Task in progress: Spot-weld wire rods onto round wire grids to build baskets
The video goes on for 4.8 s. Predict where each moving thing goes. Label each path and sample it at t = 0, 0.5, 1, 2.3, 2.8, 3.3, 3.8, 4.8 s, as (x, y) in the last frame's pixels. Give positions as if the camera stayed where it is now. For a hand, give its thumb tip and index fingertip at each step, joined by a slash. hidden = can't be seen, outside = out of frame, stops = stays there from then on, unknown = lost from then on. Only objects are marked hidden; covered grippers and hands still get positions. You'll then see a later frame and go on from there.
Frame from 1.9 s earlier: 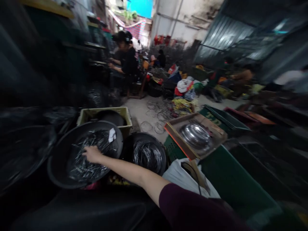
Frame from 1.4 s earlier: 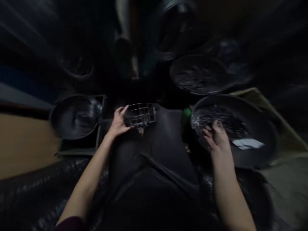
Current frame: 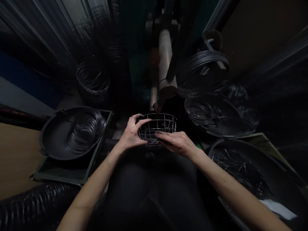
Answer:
round wire basket: (157, 129) (156, 126) (157, 123) (154, 116) (152, 114) (143, 129) (154, 134) (158, 127)
short wire rod: (157, 135) (157, 132) (158, 121) (159, 113) hidden hidden hidden hidden
short wire rod: hidden hidden hidden hidden hidden (152, 145) (154, 136) (158, 126)
left hand: (150, 141)/(150, 120) (151, 139)/(151, 118) (148, 133)/(150, 112) (149, 115)/(146, 100) (142, 124)/(127, 103) (137, 139)/(127, 118) (149, 145)/(148, 127) (153, 134)/(152, 117)
right hand: (160, 141)/(153, 136) (161, 139)/(156, 134) (159, 132)/(154, 127) (163, 109)/(165, 110) (186, 166)/(182, 169) (154, 154)/(156, 149) (154, 145)/(151, 135) (163, 134)/(156, 126)

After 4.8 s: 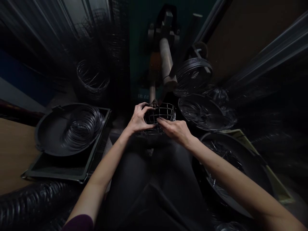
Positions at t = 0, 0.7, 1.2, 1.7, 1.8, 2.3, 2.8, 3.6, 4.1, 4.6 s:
round wire basket: (158, 119) (155, 115) (154, 111) (154, 109) (151, 106) (153, 102) (153, 102) (158, 126) (158, 121) (157, 117)
short wire rod: (158, 118) (162, 112) (160, 107) hidden hidden hidden hidden hidden hidden hidden
short wire rod: hidden hidden hidden hidden hidden hidden hidden (161, 130) (159, 123) (158, 116)
left hand: (154, 125)/(153, 110) (154, 117)/(152, 102) (153, 108)/(151, 94) (143, 119)/(132, 99) (142, 119)/(132, 97) (143, 122)/(137, 97) (144, 121)/(134, 97) (153, 135)/(155, 120) (152, 130)/(153, 115) (151, 123)/(153, 107)
right hand: (163, 124)/(156, 119) (165, 115)/(163, 113) (164, 103)/(165, 103) (203, 160)/(204, 160) (204, 161)/(205, 160) (201, 153)/(198, 150) (206, 151)/(207, 150) (161, 134)/(159, 128) (163, 129)/(156, 125) (161, 121)/(156, 118)

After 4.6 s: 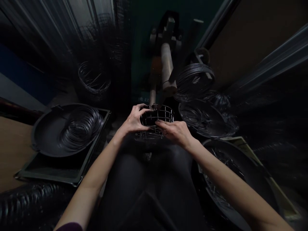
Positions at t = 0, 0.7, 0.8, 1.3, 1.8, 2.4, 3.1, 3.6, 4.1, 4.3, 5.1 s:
round wire basket: (155, 121) (155, 118) (153, 117) (152, 112) (148, 122) (155, 126) (157, 124) (155, 123) (153, 117) (154, 115) (150, 114)
short wire rod: (157, 121) (160, 117) (159, 114) hidden hidden hidden hidden hidden hidden hidden hidden
short wire rod: hidden hidden hidden hidden (153, 135) (155, 129) (157, 124) (157, 118) (159, 114) (159, 111) hidden
left hand: (150, 128)/(152, 112) (151, 120)/(150, 104) (151, 117)/(150, 101) (141, 124)/(132, 102) (142, 131)/(134, 108) (151, 134)/(151, 120) (153, 129)/(152, 115) (154, 125)/(151, 108) (153, 116)/(150, 98) (154, 113)/(152, 94) (141, 123)/(132, 100)
right hand: (160, 126)/(155, 122) (165, 117)/(164, 117) (164, 114)/(163, 114) (191, 129)/(181, 145) (155, 142)/(155, 136) (158, 135)/(153, 129) (160, 129)/(155, 123) (160, 125)/(158, 119) (163, 115)/(163, 114) (163, 110)/(163, 110) (206, 177)/(205, 174)

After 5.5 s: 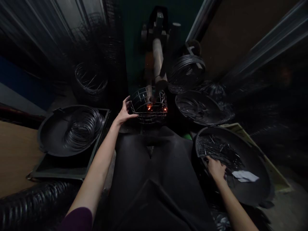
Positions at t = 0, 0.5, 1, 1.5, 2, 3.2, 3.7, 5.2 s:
round wire basket: (148, 107) (149, 107) (147, 117) (157, 124) (155, 118) (151, 111) (149, 106) (152, 114)
short wire rod: hidden hidden hidden (158, 129) (155, 119) (156, 109) hidden hidden
left hand: (139, 116)/(129, 96) (140, 118)/(127, 99) (140, 128)/(129, 103) (149, 131)/(155, 119) (148, 126)/(150, 110) (146, 113)/(147, 97) (142, 113)/(130, 95) (149, 119)/(149, 105)
right hand: (207, 161)/(206, 159) (207, 166)/(205, 165) (202, 149)/(210, 143) (161, 132)/(160, 132) (158, 123)/(153, 120) (161, 108)/(160, 107) (182, 109)/(172, 115) (157, 117)/(153, 114)

